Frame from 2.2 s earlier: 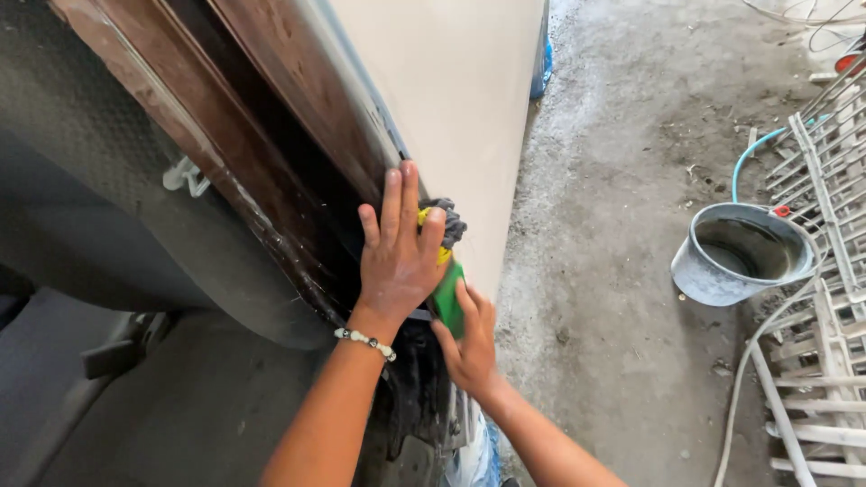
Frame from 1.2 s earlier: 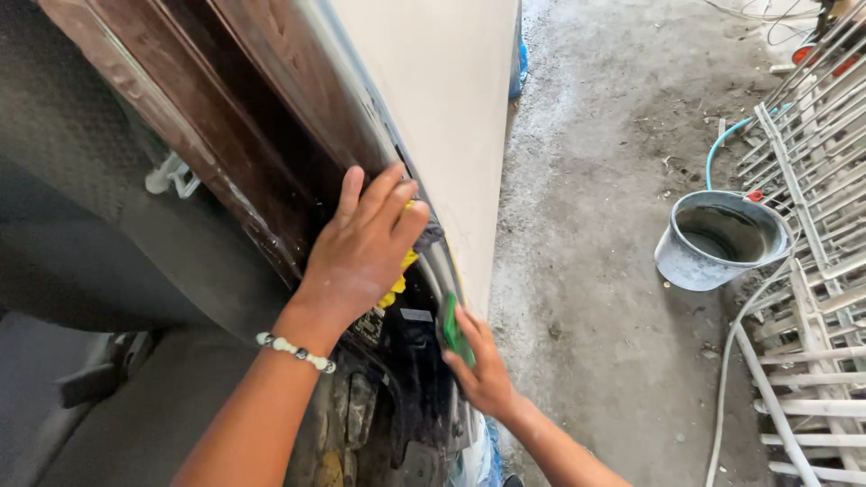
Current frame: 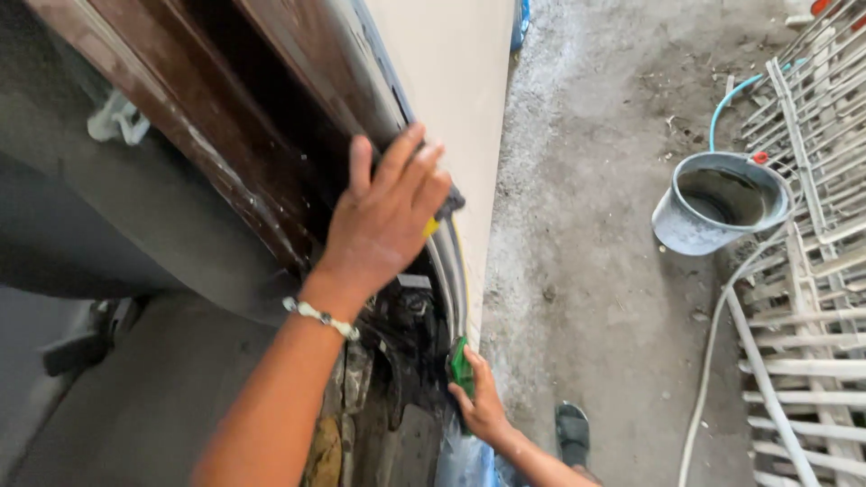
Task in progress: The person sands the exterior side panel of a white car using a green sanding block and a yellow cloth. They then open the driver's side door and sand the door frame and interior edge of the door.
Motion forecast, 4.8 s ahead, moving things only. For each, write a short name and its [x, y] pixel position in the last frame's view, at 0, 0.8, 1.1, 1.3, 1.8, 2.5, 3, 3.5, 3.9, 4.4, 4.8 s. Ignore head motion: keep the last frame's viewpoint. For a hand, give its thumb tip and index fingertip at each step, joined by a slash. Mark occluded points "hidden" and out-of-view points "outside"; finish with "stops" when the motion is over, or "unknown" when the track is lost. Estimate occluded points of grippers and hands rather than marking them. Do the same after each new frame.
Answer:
green sanding block: [460, 375] [459, 338] [456, 307] [455, 320] [442, 269] [443, 289] [433, 267] [453, 297] [464, 372] [458, 358] [452, 364]
yellow and grey cloth: [437, 214] [432, 236] [435, 239] [436, 235] [430, 233] [393, 167] [395, 165] [452, 251] [459, 246] [401, 309] [427, 311]
left hand: [431, 205]/[438, 182] [428, 228]/[430, 201] [432, 232]/[435, 197] [429, 231]/[433, 198] [427, 225]/[427, 197] [396, 159]/[383, 107] [397, 153]/[387, 107] [450, 229]/[452, 211] [457, 231]/[458, 220] [454, 321]/[455, 307] [435, 282]/[436, 270]
right hand: [452, 381]/[466, 343] [451, 350]/[470, 311] [444, 315]/[465, 274] [444, 333]/[463, 291] [432, 294]/[451, 247] [429, 299]/[447, 256] [421, 286]/[442, 238] [444, 317]/[464, 277] [455, 375]/[468, 338] [453, 368]/[468, 332] [446, 373]/[461, 340]

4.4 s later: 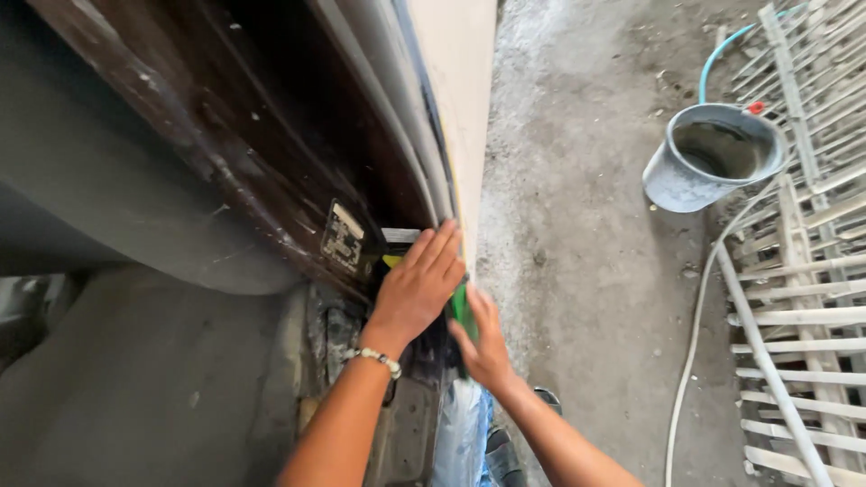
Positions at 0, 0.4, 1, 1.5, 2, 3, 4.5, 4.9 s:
green sanding block: [460, 314] [453, 322] [440, 286] [447, 316] [459, 302] [446, 273] [435, 291] [441, 289]
yellow and grey cloth: [396, 260] [426, 259] [430, 247] [424, 241] [427, 236] [431, 238] [431, 231] [432, 238]
left hand: [457, 270]/[457, 255] [435, 224]/[435, 210] [431, 221]/[435, 209] [421, 220]/[429, 205] [424, 220]/[432, 203] [430, 222]/[434, 205] [430, 219]/[433, 203] [432, 226]/[433, 209]
right hand: [454, 325]/[470, 286] [446, 331]/[461, 295] [432, 309]/[451, 267] [444, 308]/[460, 278] [463, 265]/[476, 239] [451, 224]/[468, 213] [454, 239]/[468, 233] [458, 238]/[474, 232]

